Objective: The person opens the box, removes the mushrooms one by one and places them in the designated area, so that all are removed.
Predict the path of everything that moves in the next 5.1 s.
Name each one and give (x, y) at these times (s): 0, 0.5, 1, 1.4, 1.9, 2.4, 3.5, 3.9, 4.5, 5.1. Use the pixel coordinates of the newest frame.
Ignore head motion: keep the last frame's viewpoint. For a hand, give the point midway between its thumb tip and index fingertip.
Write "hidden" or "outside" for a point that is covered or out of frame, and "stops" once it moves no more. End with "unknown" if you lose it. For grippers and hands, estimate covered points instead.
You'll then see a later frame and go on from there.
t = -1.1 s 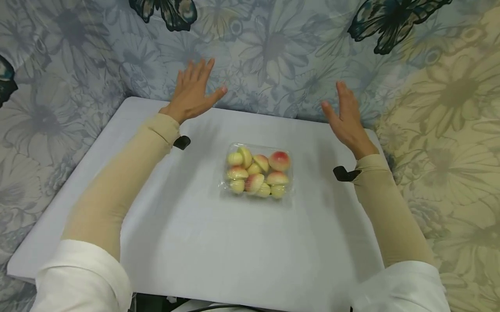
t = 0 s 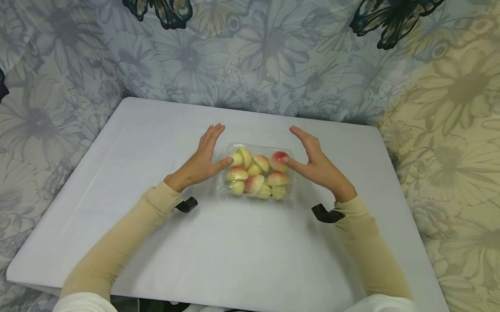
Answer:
left hand: (235, 141) (238, 155) (244, 170) stops
right hand: (294, 144) (278, 160) (268, 173) (266, 177) unknown

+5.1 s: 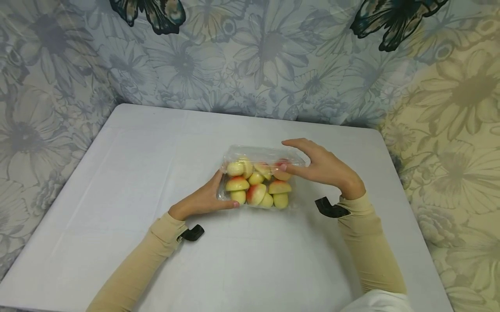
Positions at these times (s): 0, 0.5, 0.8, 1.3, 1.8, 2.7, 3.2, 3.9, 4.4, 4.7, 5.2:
right hand: (289, 155) (303, 136) (307, 126) (310, 115) (320, 107) (317, 114) (313, 121) (310, 127) (316, 126) (327, 117) (321, 107)

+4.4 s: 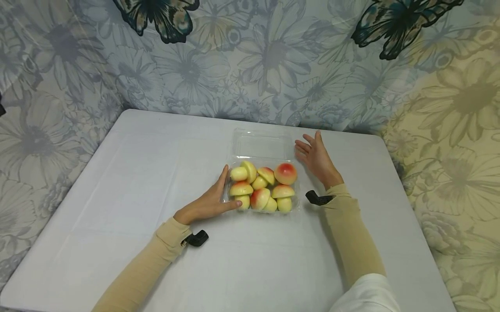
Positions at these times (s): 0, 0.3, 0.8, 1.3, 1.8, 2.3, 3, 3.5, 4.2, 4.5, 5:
right hand: (318, 132) (329, 123) (324, 113) (294, 121) (264, 142) (253, 159) (252, 164) (253, 168) (253, 169) (254, 168) (244, 166)

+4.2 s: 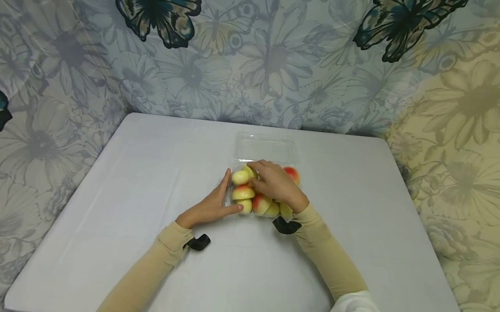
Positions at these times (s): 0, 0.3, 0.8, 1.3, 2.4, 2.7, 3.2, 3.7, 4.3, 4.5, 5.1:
yellow toy mushroom with red-tipped cap: (245, 176) (243, 176) (243, 176) (242, 178) (241, 177) (241, 177) (242, 178) (242, 178) (246, 174) (249, 170) (257, 166)
right hand: (254, 172) (255, 171) (245, 169) (242, 175) (241, 175) (243, 177) (242, 175) (243, 177) (247, 173) (250, 171) (257, 167)

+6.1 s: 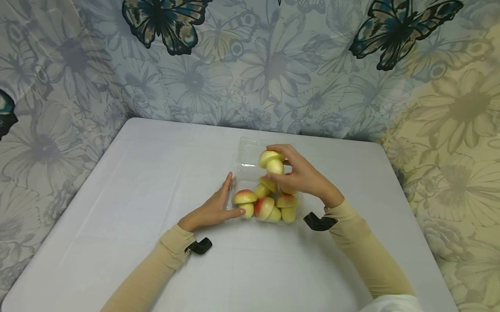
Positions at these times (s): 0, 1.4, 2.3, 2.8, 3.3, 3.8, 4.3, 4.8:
yellow toy mushroom with red-tipped cap: (273, 162) (302, 151) (314, 150) (318, 150) (321, 151) (319, 154) (319, 157) (317, 162)
right hand: (274, 163) (305, 151) (317, 148) (321, 146) (324, 146) (323, 149) (323, 152) (322, 156)

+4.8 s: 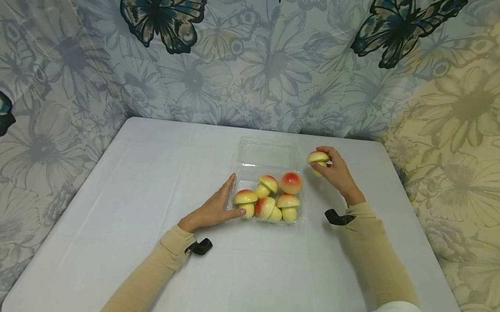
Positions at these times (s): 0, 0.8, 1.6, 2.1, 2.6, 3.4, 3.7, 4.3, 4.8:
yellow toy mushroom with red-tipped cap: (318, 161) (316, 167) (316, 170) stops

